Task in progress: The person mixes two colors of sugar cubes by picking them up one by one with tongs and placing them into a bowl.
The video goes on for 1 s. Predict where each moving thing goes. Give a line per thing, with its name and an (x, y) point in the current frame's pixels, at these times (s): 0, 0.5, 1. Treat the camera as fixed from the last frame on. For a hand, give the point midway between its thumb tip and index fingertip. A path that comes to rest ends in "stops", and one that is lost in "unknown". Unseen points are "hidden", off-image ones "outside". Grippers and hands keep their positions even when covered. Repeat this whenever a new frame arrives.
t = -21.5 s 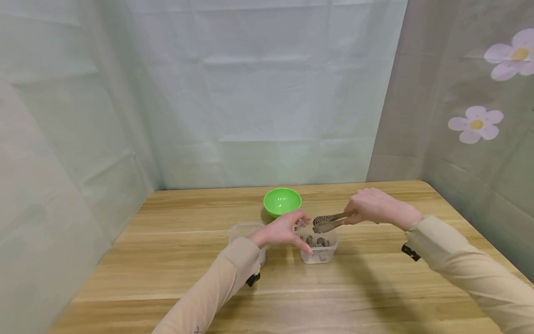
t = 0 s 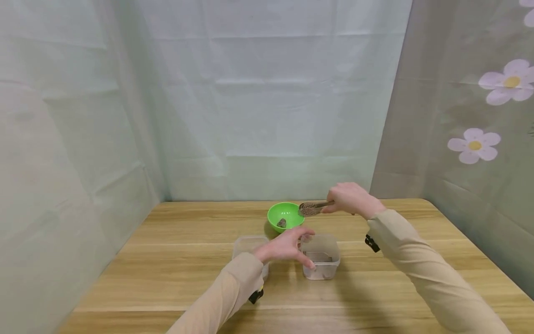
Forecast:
brown sugar cube: (302, 208) (299, 209) (288, 221)

